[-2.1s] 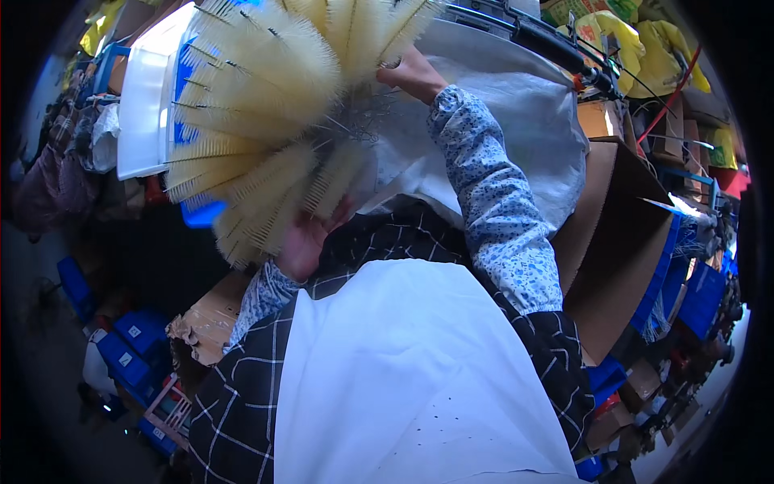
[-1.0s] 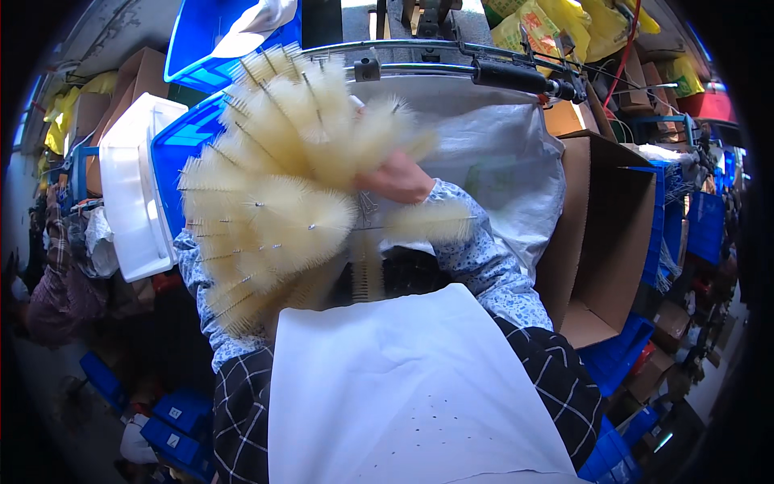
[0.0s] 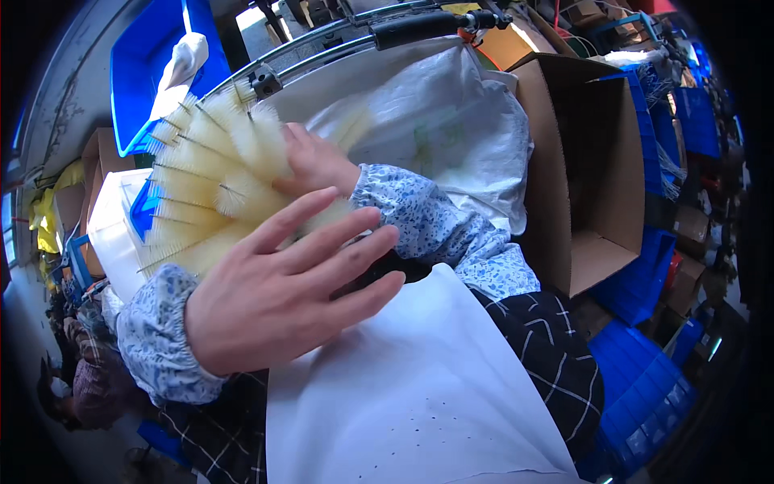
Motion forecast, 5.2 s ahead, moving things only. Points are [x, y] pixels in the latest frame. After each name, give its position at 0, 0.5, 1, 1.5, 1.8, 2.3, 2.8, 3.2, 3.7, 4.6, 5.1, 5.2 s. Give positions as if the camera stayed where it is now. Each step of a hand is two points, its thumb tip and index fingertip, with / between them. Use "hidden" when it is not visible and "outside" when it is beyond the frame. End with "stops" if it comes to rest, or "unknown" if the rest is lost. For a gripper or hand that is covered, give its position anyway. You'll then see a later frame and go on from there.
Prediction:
bundle of yellow bottle brushes: [218, 181] [262, 189] [255, 184] [254, 236] [264, 211] [248, 207] [245, 209] [244, 221] [245, 215] [255, 221] [251, 221] [247, 224]
white woven sack: [423, 127] [423, 127] [423, 127] [423, 127] [395, 143] [393, 154] [404, 152] [401, 153] [401, 151] [379, 134] stops
left hand: [341, 310]/[376, 271] [269, 145]/[283, 125] [285, 147]/[303, 133] [289, 144]/[294, 114] [280, 155]/[280, 125] [243, 164]/[227, 143] [255, 152]/[234, 136] [253, 157]/[245, 135] [249, 138]/[240, 120] [274, 140]/[266, 117] [262, 146]/[253, 122] [256, 144]/[246, 119]
right hand: [280, 181]/[275, 132] [325, 125]/[331, 95] [335, 102]/[315, 108] [277, 130]/[269, 118] [492, 51]/[492, 50] [439, 59]/[436, 60] [457, 62]/[455, 61] [467, 59]/[466, 57] [470, 55]/[468, 50] [374, 223]/[364, 209] [323, 228]/[304, 234] [329, 224]/[316, 226]

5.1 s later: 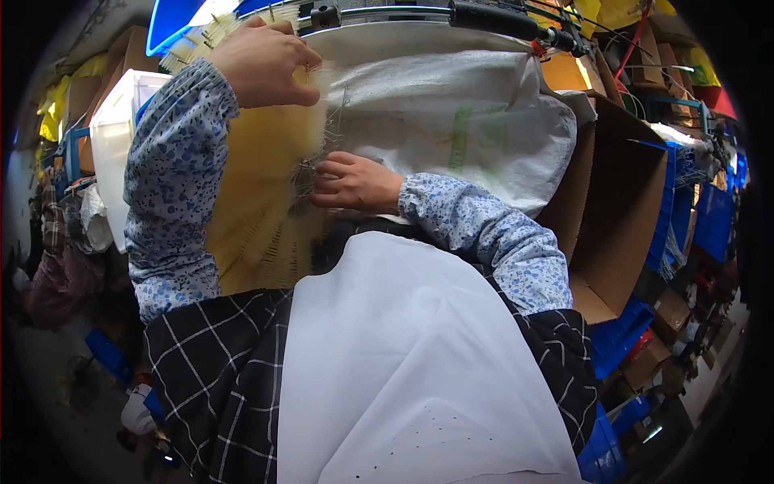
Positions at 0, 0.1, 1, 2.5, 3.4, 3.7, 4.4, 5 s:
bundle of yellow bottle brushes: [266, 169] [261, 171] [246, 125] [250, 132] [244, 130] [247, 127] [256, 141] [252, 138]
sliding machine carriage with black handle: [492, 19] [492, 19] [492, 19] [489, 30] [399, 14] [397, 10] [501, 18] [501, 18]
yellow bottle brush: hidden [325, 219] outside outside outside outside outside [451, 121]
left hand: [304, 92]/[301, 63] [298, 87]/[294, 57] [311, 117]/[306, 92] [307, 125]/[303, 100] [313, 121]/[306, 95] [314, 119]/[308, 92] [316, 115]/[309, 88] [327, 117]/[312, 86]
right hand: [338, 196]/[317, 196] [346, 195]/[333, 193] outside outside outside outside outside [305, 157]/[301, 140]

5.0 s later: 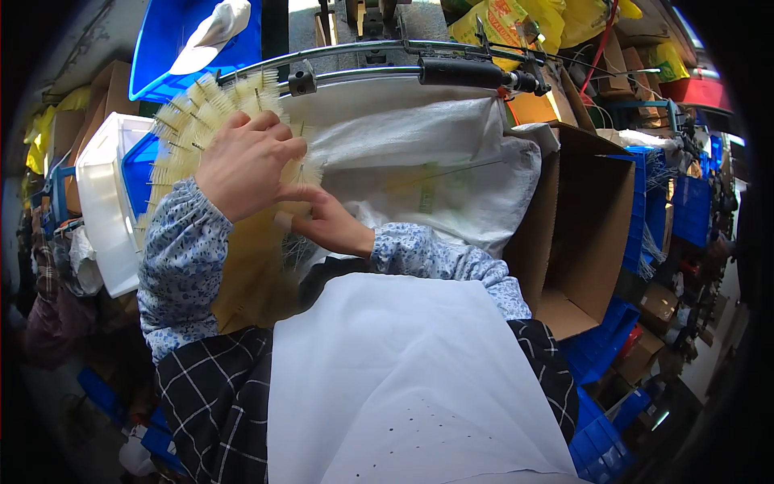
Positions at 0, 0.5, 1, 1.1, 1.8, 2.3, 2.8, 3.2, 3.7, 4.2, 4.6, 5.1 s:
sliding machine carriage with black handle: [461, 73] [461, 73] [461, 73] [461, 73] [459, 72] [432, 67] [354, 66] [413, 65] [457, 66] stops
yellow bottle brush: hidden [467, 25] [422, 16] [420, 15] [434, 10] [411, 7] [340, 7] [395, 7] [440, 11] [427, 71] [404, 174] [404, 174]
yellow bottle brush: hidden hidden hidden hidden hidden hidden hidden hidden hidden [297, 154] [466, 31] [423, 17]
left hand: [305, 185]/[290, 155] [287, 161]/[290, 147] [285, 147]/[290, 125] stops
right hand: [288, 217]/[283, 200] [473, 54]/[473, 35] [448, 24]/[434, 15] [446, 24]/[432, 14] [470, 33]/[486, 12] [452, 28]/[459, 12] [387, 24]/[390, 11] [436, 28]/[442, 11] [499, 25]/[494, 16] [300, 177]/[294, 140] [444, 60]/[442, 51] [457, 28]/[443, 12]

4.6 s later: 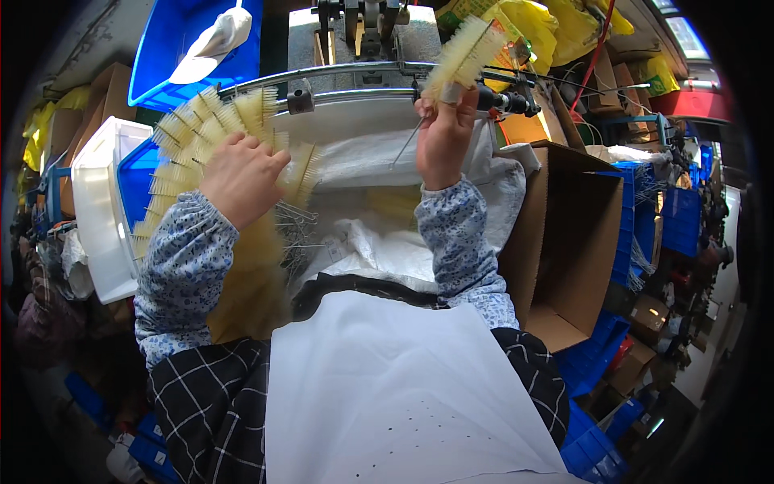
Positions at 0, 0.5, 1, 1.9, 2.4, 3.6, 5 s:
sliding machine carriage with black handle: [466, 96] [466, 96] [466, 96] [434, 92] [357, 93] [453, 94] [453, 94]
yellow bottle brush: [462, 58] [423, 40] [421, 41] [416, 29] [346, 28] [421, 219] [421, 219]
right hand: [439, 86]/[438, 77] [453, 53]/[441, 37] [453, 52]/[440, 36] [453, 50]/[461, 35] [389, 46]/[395, 36] [487, 134]/[484, 107] [449, 50]/[442, 38]

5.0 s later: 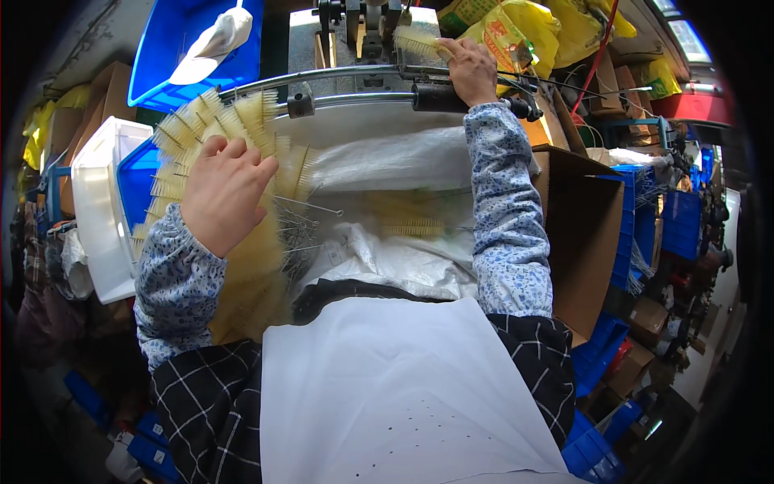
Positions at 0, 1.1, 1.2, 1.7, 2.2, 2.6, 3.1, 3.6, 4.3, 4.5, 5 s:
bundle of yellow bottle brushes: [236, 218] [243, 216] [244, 219] [257, 227] stops
sliding machine carriage with black handle: [445, 98] [445, 98] [448, 99] [422, 95] [367, 96] [449, 99] [453, 110] stops
yellow bottle brush: [418, 44] [437, 37] [430, 34] [403, 33] [353, 31] [431, 35] [469, 93] [421, 209] stops
yellow bottle brush: hidden hidden hidden [276, 179] [310, 191] [302, 169] [320, 190] [407, 80] [418, 46] [418, 40] [436, 40]
yellow bottle brush: hidden hidden hidden hidden hidden hidden hidden hidden [276, 248] [269, 244] [259, 224]
left hand: [256, 210]/[262, 175] [222, 197]/[239, 148] [221, 202]/[230, 148] [252, 203]/[258, 169] [291, 205]/[309, 180] [270, 183]/[290, 151] [288, 194]/[308, 158] [300, 228]/[310, 180] [257, 256]/[278, 235] [246, 246]/[265, 221] [220, 240]/[233, 199]
right hand: [448, 54]/[441, 42] [466, 47]/[468, 29] [465, 56]/[477, 36] [441, 51]/[448, 36] [395, 50]/[403, 33] [464, 53]/[468, 41] [527, 108]/[521, 95] [412, 104]/[404, 84] [437, 55]/[425, 43] [435, 44]/[420, 34] [470, 62]/[482, 44]

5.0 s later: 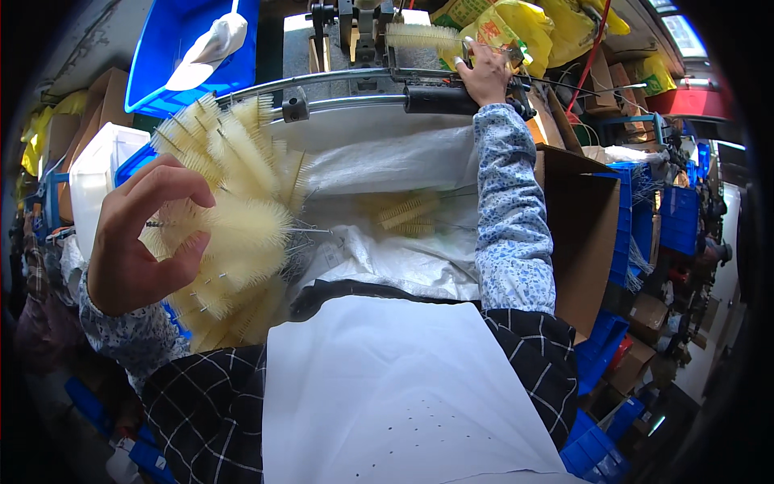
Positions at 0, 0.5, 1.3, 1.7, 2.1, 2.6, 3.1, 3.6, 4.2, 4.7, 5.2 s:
sliding machine carriage with black handle: [440, 100] [402, 94] [443, 98] [446, 99] [446, 99] [446, 99] [446, 99] [446, 98] [400, 89] [405, 88] [449, 107]
yellow bottle brush: [423, 38] [384, 32] [424, 35] [453, 44] [424, 223] stops
yellow bottle brush: [227, 227] [228, 241] [224, 226] [257, 195] [353, 185] [416, 44] [416, 36] [427, 38] [378, 31] [379, 31] [434, 36]
yellow bottle brush: hidden hidden hidden hidden hidden [246, 192] [207, 148] [209, 158] [208, 138] [220, 139] [258, 142]
left hand: [189, 245]/[198, 201] [188, 259]/[201, 209] [178, 246]/[172, 195] [213, 212]/[214, 172] [321, 187]/[344, 147] [238, 176]/[238, 148] [200, 146]/[204, 118] [188, 157]/[189, 125] [179, 142]/[180, 101] [198, 138]/[195, 102] [218, 140]/[240, 102]
right hand: [459, 59]/[471, 40] [423, 52]/[429, 37] [465, 47]/[467, 39] [502, 70]/[499, 59] [377, 177]/[344, 161] [438, 56]/[429, 41] [434, 46]/[419, 33] [459, 58]/[474, 35] [419, 50]/[424, 36] [422, 50]/[426, 39] [485, 44]/[484, 34]

